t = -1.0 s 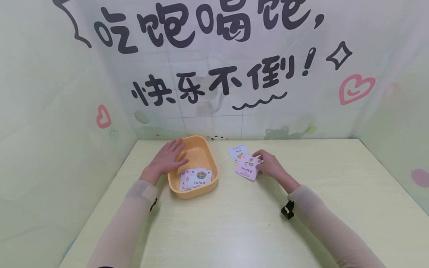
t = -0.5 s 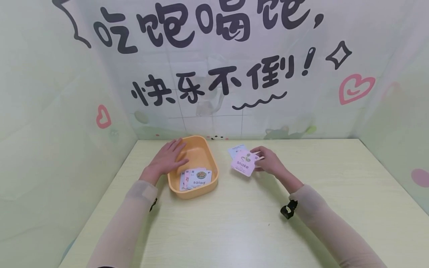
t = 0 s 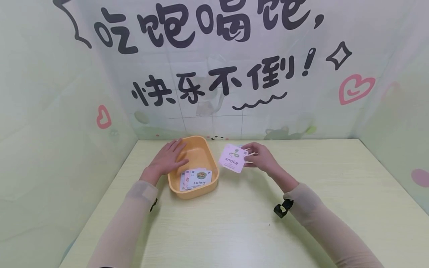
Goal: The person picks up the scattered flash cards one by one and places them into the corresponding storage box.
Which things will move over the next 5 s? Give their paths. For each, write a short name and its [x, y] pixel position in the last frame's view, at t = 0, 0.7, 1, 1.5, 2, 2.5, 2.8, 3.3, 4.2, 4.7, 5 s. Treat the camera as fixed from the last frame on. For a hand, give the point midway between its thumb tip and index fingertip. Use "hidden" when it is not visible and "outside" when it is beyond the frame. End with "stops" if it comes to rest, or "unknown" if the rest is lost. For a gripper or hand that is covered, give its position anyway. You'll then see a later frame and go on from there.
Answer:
pink snake flash card: [233, 159] [210, 164] [206, 167] [205, 168] [206, 171] [200, 177] stops
right hand: [237, 154] [215, 157] [209, 160] [207, 160] [205, 162] [207, 162] [209, 162] [215, 160] [228, 149] [234, 152] [233, 154]

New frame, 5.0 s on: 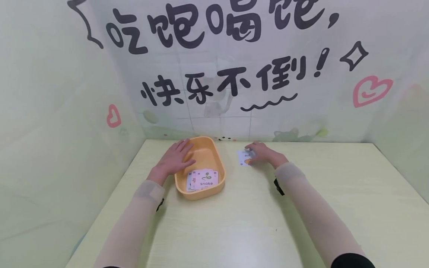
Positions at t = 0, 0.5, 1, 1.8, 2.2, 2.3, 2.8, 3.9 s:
light blue pie flash card: [246, 157] [248, 159] [250, 156] [249, 155] [245, 152] [243, 152] [229, 154] [202, 180]
right hand: [241, 155] [242, 158] [243, 154] [248, 148] [243, 145] [241, 145] [227, 146] unknown

